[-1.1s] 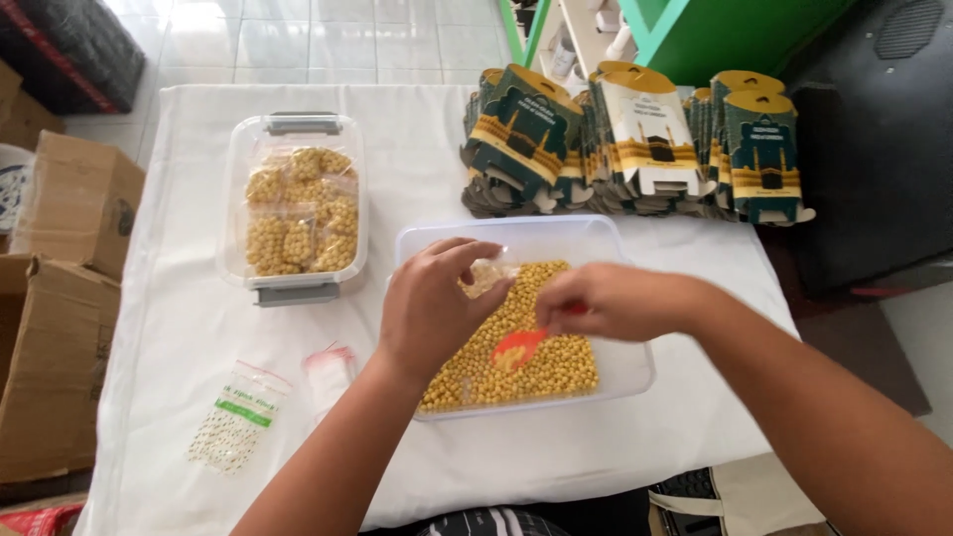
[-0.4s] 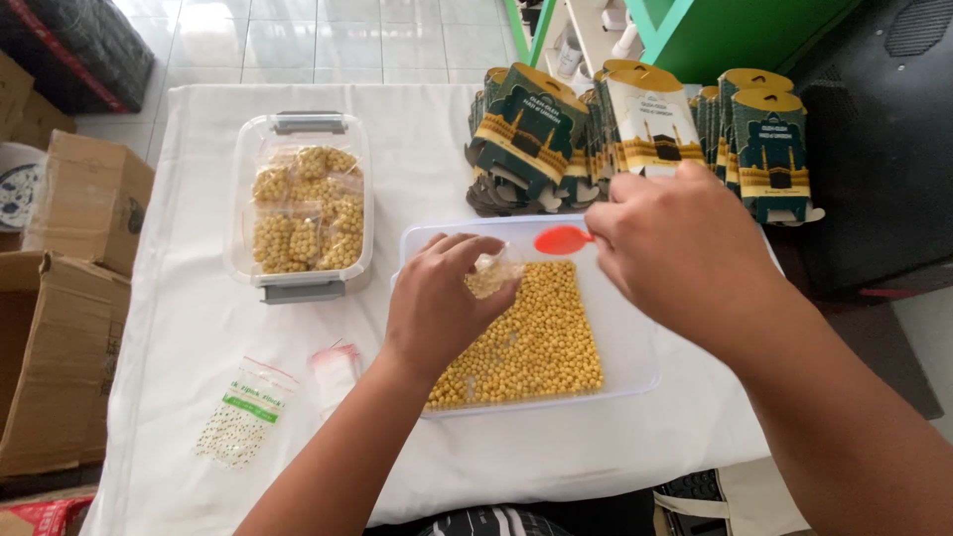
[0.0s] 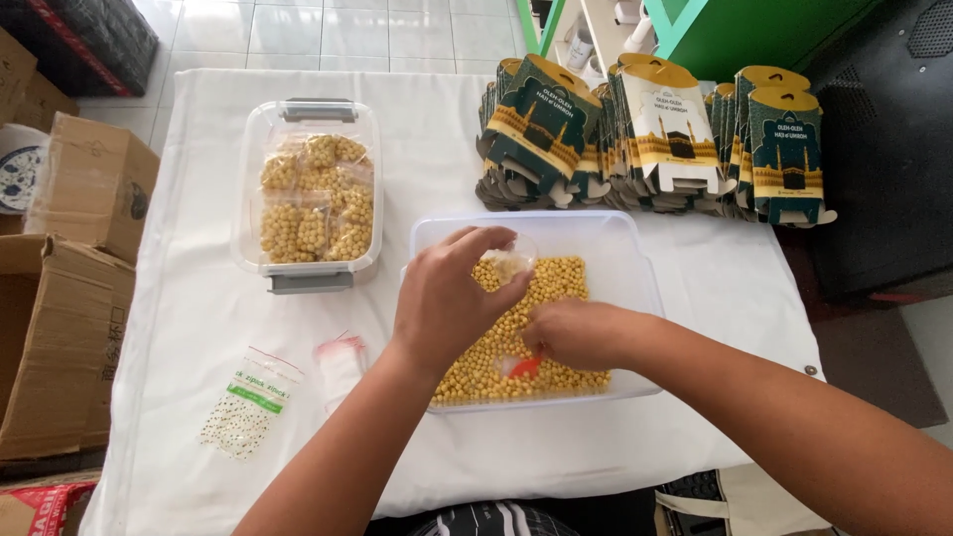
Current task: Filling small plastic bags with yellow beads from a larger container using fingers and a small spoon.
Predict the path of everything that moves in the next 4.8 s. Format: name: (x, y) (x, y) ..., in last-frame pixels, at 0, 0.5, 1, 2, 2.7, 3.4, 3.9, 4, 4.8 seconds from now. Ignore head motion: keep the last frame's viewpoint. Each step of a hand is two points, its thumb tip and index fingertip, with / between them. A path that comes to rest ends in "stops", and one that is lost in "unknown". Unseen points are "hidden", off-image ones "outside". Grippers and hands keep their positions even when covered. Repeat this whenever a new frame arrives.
small red plastic spoon: (536, 360) (588, 296) (583, 244) (553, 359) (606, 237) (568, 240) (552, 324) (541, 348) (538, 356)
small clear plastic bag with yellow beads: (503, 268) (507, 274) (512, 276) (508, 268) (510, 275) (516, 267) (521, 252) (520, 246) (526, 262)
left hand: (527, 276)/(514, 237) (532, 283)/(518, 249) (532, 290)/(516, 253) (527, 279)/(511, 243) (529, 287)/(519, 248) (513, 259)/(519, 240) (497, 242)/(502, 238) (491, 239)/(494, 231) (513, 246)/(511, 248)
right hand: (550, 349)/(545, 356) (593, 288)/(583, 297) (590, 237)/(600, 247) (566, 351)/(562, 356) (611, 229)/(615, 241) (587, 215)/(601, 238) (562, 312)/(556, 329) (549, 334)/(544, 336) (542, 241)/(542, 245)

